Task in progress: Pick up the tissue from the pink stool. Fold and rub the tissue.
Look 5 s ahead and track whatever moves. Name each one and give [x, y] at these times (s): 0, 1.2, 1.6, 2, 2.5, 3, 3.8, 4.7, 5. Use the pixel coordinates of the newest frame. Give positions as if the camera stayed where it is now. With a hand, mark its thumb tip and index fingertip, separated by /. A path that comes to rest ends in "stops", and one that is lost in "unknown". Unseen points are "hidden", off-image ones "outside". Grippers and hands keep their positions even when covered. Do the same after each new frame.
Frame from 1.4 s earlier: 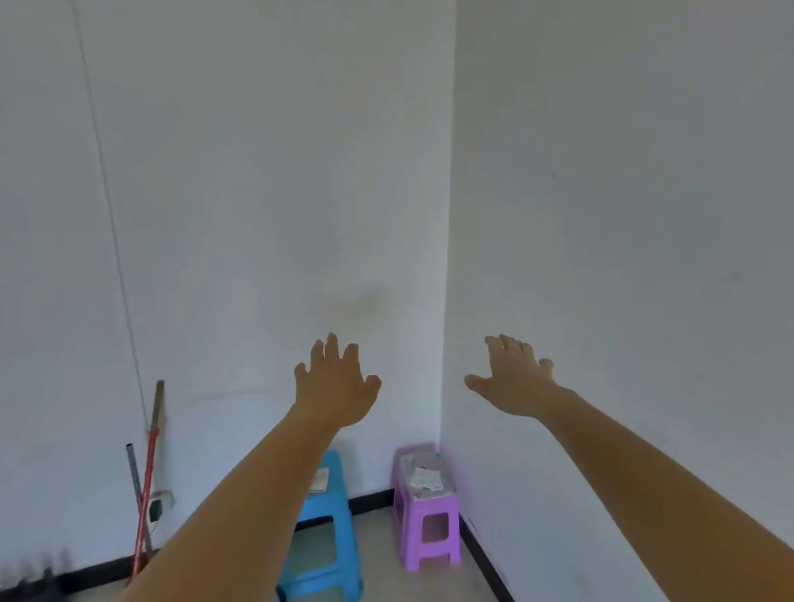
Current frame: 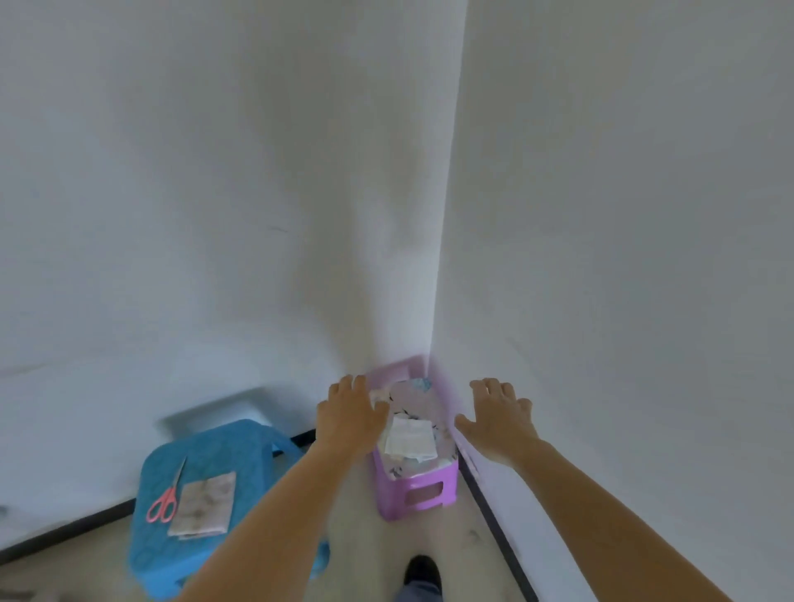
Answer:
white tissue: [411, 438] [410, 437] [442, 405] [543, 548] hidden hidden hidden hidden hidden
left hand: [381, 396]/[366, 373] [398, 453]/[391, 432] [420, 403]/[426, 389] [552, 507]/[565, 510] unknown
right hand: [459, 410]/[472, 380] [421, 444]/[420, 446] [454, 407]/[449, 409] [579, 548]/[568, 537] unknown

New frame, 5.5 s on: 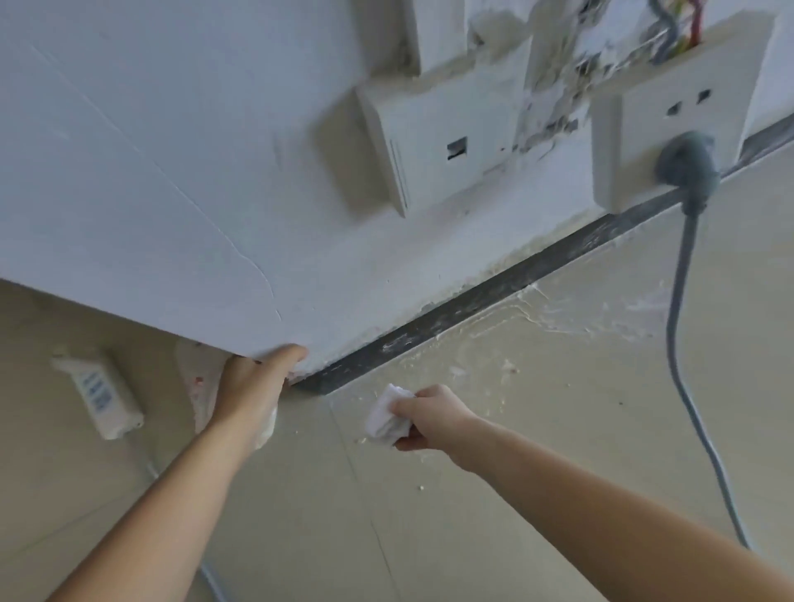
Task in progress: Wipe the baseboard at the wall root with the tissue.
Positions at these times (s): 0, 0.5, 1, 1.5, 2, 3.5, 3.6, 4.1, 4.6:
white tissue: [387, 415] [318, 418] [337, 415] [403, 360] [329, 387] [354, 398] [309, 406] [457, 342] [417, 344]
left hand: [309, 350]/[298, 365] [313, 345]/[303, 334] [319, 327]/[315, 323] [316, 330]/[308, 324] [315, 330]/[309, 333] [308, 327]/[295, 319] [307, 331]/[296, 330] [318, 343]/[310, 374] [351, 344]/[330, 352]
right hand: [392, 405]/[391, 419] [324, 418]/[322, 415] [345, 413]/[340, 411] [403, 364]/[382, 359] [350, 395]/[336, 383] [373, 405]/[352, 399] [330, 413]/[299, 408] [465, 343]/[458, 341] [425, 346]/[422, 339]

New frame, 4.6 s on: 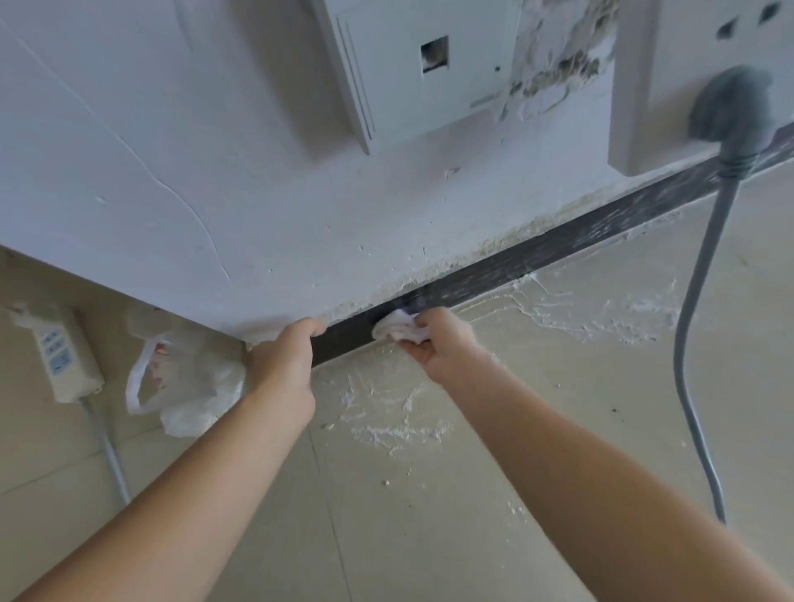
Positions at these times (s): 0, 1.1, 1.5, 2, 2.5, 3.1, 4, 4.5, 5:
white tissue: [399, 328] [382, 339] [532, 284] [417, 322] [492, 335] outside [501, 280] [516, 298] [657, 220]
left hand: [322, 320]/[302, 328] [325, 320]/[276, 338] [328, 319]/[287, 336] [332, 321]/[303, 334] [374, 327]/[343, 345] [461, 277]/[448, 293] [463, 274]/[425, 311] [461, 273]/[422, 305] [460, 274]/[422, 299]
right hand: [407, 331]/[405, 323] [393, 339]/[386, 333] [533, 289]/[528, 279] [428, 312]/[429, 302] [498, 329]/[500, 324] outside [512, 272]/[495, 278] [528, 291]/[508, 295] [671, 218]/[660, 212]

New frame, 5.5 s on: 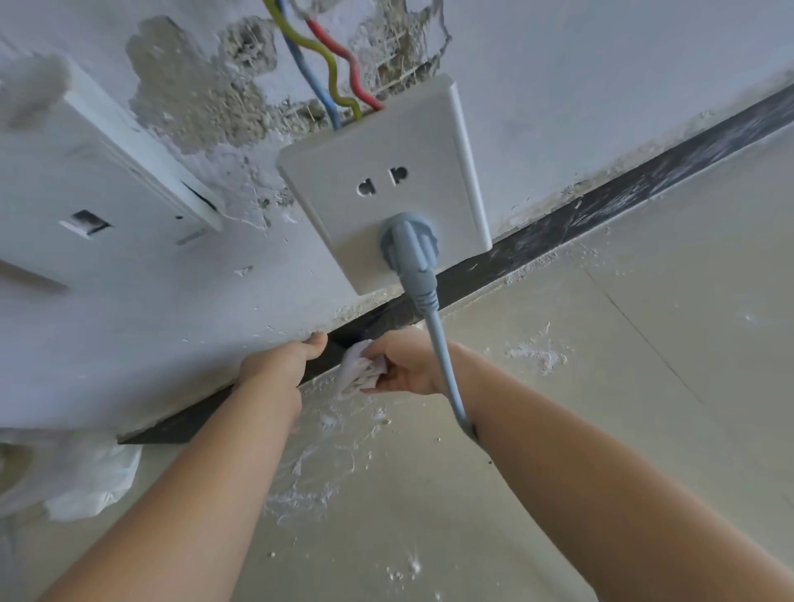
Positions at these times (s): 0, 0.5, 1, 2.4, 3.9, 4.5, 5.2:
white tissue: [359, 369] [368, 336] [544, 261] [549, 301] [584, 284] [571, 284] [538, 255]
left hand: [332, 329]/[286, 364] [328, 329]/[279, 361] [329, 333]/[287, 359] [384, 334]/[367, 341] [582, 418]/[560, 445] [497, 212]/[528, 151] [490, 209]/[526, 139]
right hand: [364, 360]/[356, 364] [380, 332]/[370, 334] [558, 258]/[553, 255] [573, 289]/[573, 287] [577, 260]/[591, 257] [575, 272]/[578, 269] [557, 250]/[540, 249]

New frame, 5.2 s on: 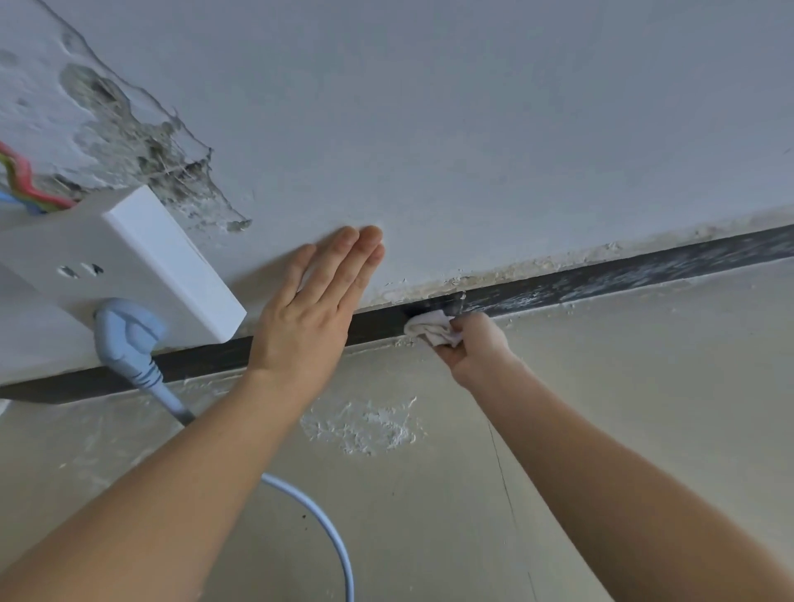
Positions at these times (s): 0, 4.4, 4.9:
white tissue: [432, 328] [588, 336] [553, 322]
left hand: [329, 291]/[373, 235] [450, 245]/[524, 184] [607, 166]/[754, 102]
right hand: [446, 331]/[441, 321] [598, 328]/[594, 311] [568, 311]/[558, 310]

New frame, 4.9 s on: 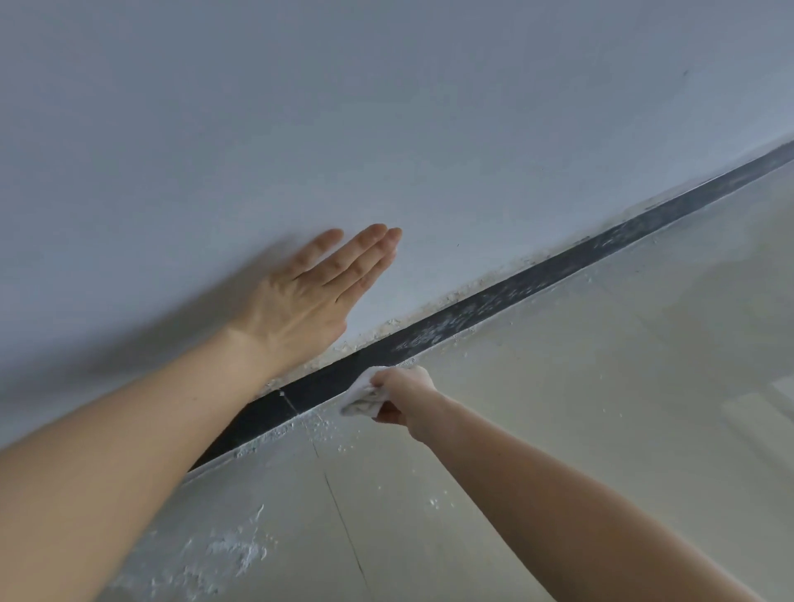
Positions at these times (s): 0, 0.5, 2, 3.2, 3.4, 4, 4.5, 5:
white tissue: [365, 393] [452, 327] [486, 327] [471, 326] [513, 311] [494, 300] [442, 334] [368, 380]
left hand: [330, 280]/[390, 235] [385, 268]/[423, 210] unknown
right hand: [369, 382]/[370, 381] [458, 337]/[442, 330] [500, 326]/[493, 325] [481, 319]/[486, 312] [511, 322]/[510, 310] [504, 310]/[494, 295] [455, 330]/[442, 325] [381, 388]/[364, 378]

